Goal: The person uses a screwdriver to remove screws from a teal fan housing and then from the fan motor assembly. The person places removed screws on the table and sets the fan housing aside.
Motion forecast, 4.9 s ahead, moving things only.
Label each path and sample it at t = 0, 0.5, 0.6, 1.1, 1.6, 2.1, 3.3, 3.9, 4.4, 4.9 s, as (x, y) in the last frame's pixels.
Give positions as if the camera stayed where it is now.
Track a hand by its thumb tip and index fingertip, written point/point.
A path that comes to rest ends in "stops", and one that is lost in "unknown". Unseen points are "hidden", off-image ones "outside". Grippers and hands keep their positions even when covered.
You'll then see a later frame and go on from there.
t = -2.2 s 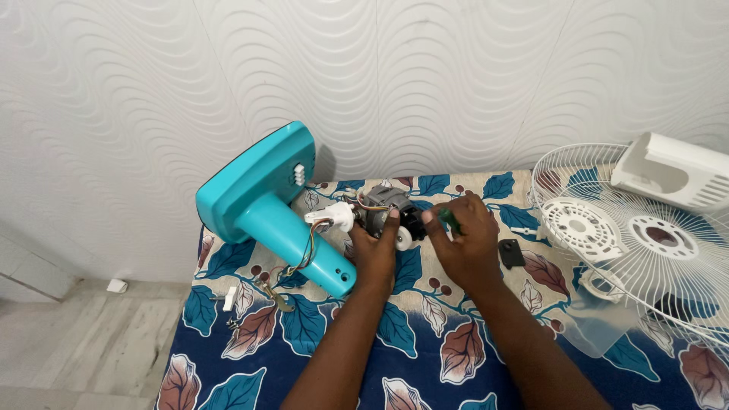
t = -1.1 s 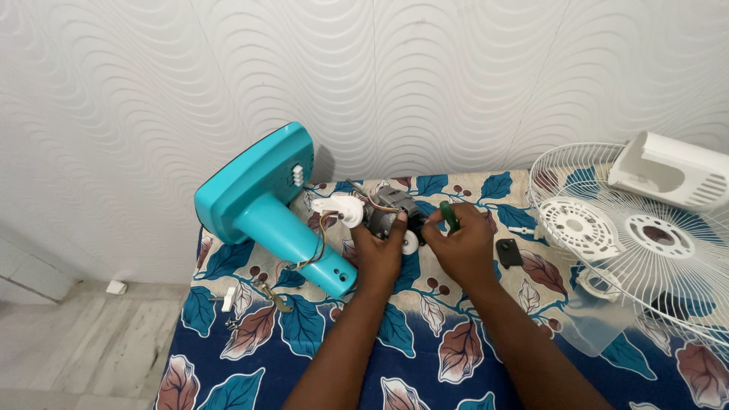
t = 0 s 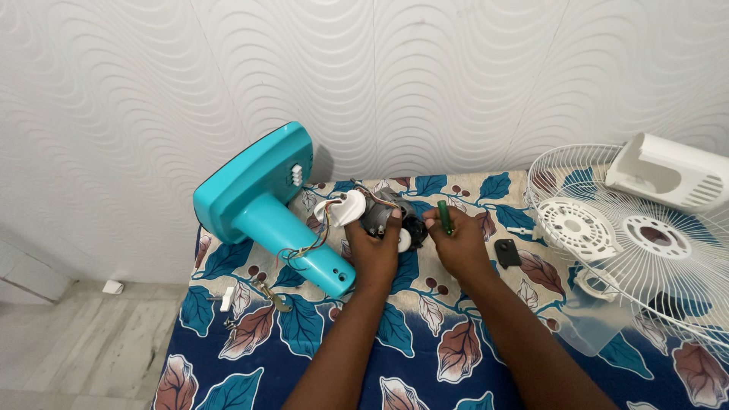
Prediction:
green-handled screwdriver: (445, 218) (447, 217) (445, 217) (445, 217) (438, 217) (435, 219) (430, 225) stops
left hand: (398, 213)/(361, 199) (429, 229)/(361, 200) (427, 231)/(360, 201) (417, 230)/(363, 199) (401, 234)/(373, 206) (408, 236)/(395, 215) (409, 245)/(401, 236) (292, 320)/(280, 317) (230, 330)/(215, 319) (238, 326)/(220, 314)
right hand: (426, 222)/(423, 220) (429, 220)/(427, 216) (428, 219)/(426, 217) (426, 219)/(424, 217) (419, 219)/(417, 216) (415, 223)/(412, 219) (409, 228)/(415, 217) (409, 228)/(414, 218) (409, 228)/(414, 217) (408, 236)/(415, 215)

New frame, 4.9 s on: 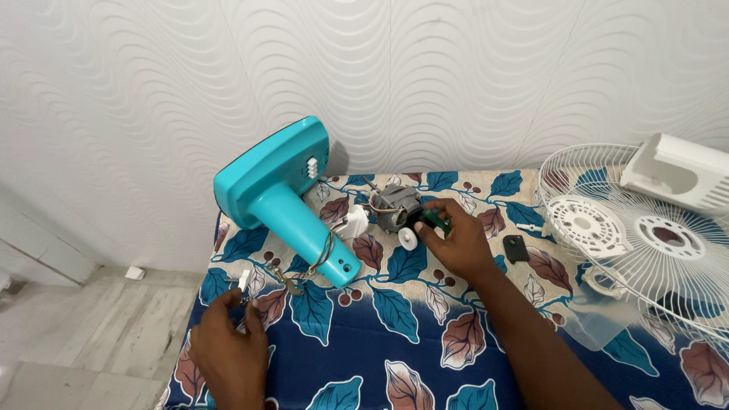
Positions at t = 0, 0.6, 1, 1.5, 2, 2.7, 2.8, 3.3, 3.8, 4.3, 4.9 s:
green-handled screwdriver: (436, 220) (439, 218) (440, 216) (442, 215) (468, 207) (436, 218) (433, 219) (425, 224) stops
left hand: (251, 306)/(235, 293) (391, 216)/(376, 196) (374, 221)/(352, 205) (379, 221)/(353, 208) (391, 224)/(382, 197) (380, 211)/(377, 191) (380, 201)/(379, 191) (385, 209)/(377, 196) (386, 207)/(376, 196) (388, 212)/(377, 197) (392, 213)/(378, 196)
right hand: (418, 227)/(426, 207) (423, 223)/(429, 210) (424, 220)/(430, 207) (426, 219)/(433, 208) (445, 200)/(447, 201) (422, 218)/(431, 212) (422, 219)/(430, 213) (416, 221)/(426, 222) (416, 221)/(427, 226) (417, 221)/(428, 225) (417, 218)/(429, 239)

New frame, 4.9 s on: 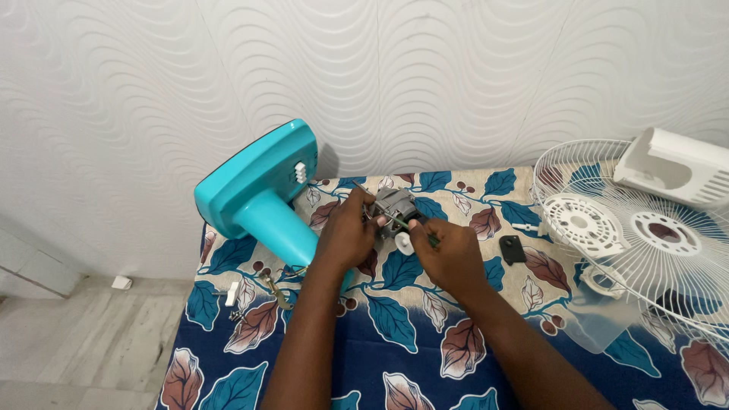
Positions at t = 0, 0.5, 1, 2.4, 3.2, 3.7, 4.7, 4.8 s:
green-handled screwdriver: (416, 230) (417, 230) (416, 230) (414, 226) (438, 213) (443, 216) stops
left hand: (384, 218)/(370, 201) (382, 216)/(369, 201) (382, 217)/(369, 202) (383, 221)/(370, 196) (402, 227)/(371, 191) (397, 221)/(369, 196) stops
right hand: (409, 224)/(422, 244) (410, 226)/(422, 243) (407, 232)/(422, 234) (408, 230)/(420, 228) (443, 213)/(434, 224) (450, 212)/(441, 223) stops

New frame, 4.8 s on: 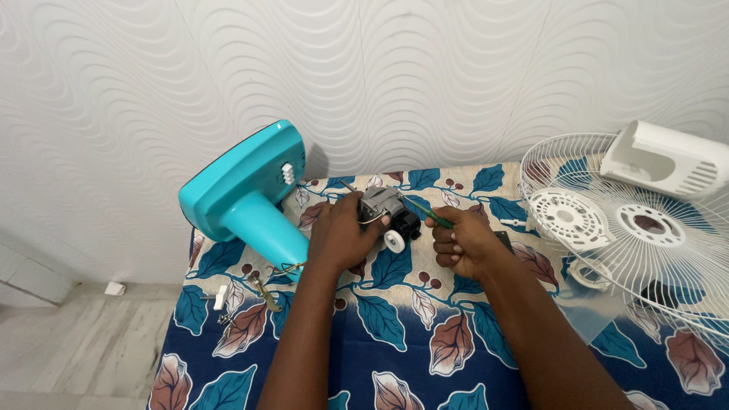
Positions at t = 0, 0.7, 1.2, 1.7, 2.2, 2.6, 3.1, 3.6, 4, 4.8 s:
green-handled screwdriver: (435, 216) (429, 213) (426, 212) (425, 210) (429, 202) (435, 199) (464, 196) (467, 200) (459, 200) (445, 190)
left hand: (387, 220)/(359, 196) (386, 223)/(361, 192) (384, 223)/(360, 193) (383, 219)/(359, 189) (383, 214)/(358, 191) (382, 210)/(365, 190) (382, 219)/(378, 204) (413, 225)/(360, 205) (410, 229)/(371, 191) (407, 225)/(359, 199)
right hand: (438, 210)/(430, 223) (434, 207)/(428, 224) (428, 209)/(427, 230) (422, 214)/(432, 213) (400, 231)/(423, 215) (398, 229)/(425, 210) (423, 204)/(453, 203) (432, 200)/(431, 205) (429, 204)/(422, 209) (444, 194)/(439, 211)

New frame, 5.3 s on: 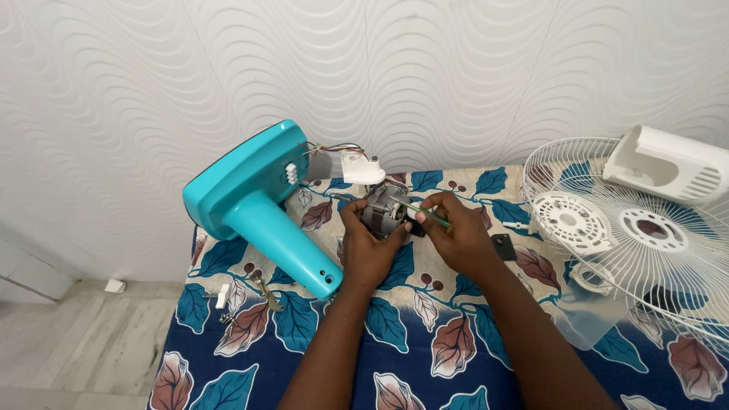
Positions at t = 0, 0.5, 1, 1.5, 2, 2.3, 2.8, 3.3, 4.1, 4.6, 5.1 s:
green-handled screwdriver: (428, 214) (416, 217) stops
right hand: (420, 218)/(424, 209) (424, 215)/(426, 215) (424, 219)/(430, 222) (417, 222)/(421, 224) (420, 220)/(426, 220) (423, 213)/(426, 215) (421, 216)/(428, 222) (421, 217)/(428, 224) (420, 219)/(429, 232) (422, 218)/(432, 229) (417, 218)/(425, 223)

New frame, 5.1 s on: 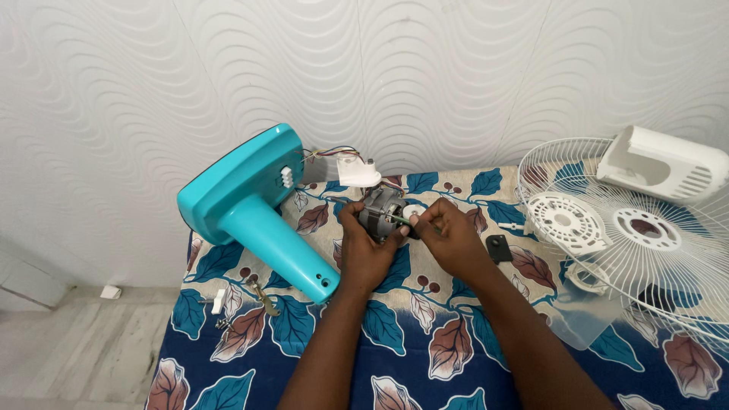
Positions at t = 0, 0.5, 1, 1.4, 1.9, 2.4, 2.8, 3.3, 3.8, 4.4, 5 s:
right hand: (413, 219)/(421, 224) (423, 220)/(421, 220) (421, 215)/(427, 242) (413, 222)/(425, 231) (410, 220)/(422, 230) (418, 221)/(417, 244) (413, 218)/(416, 245) (406, 227)/(416, 225) (403, 229)/(422, 228) (400, 227)/(414, 226) (418, 223)/(423, 242)

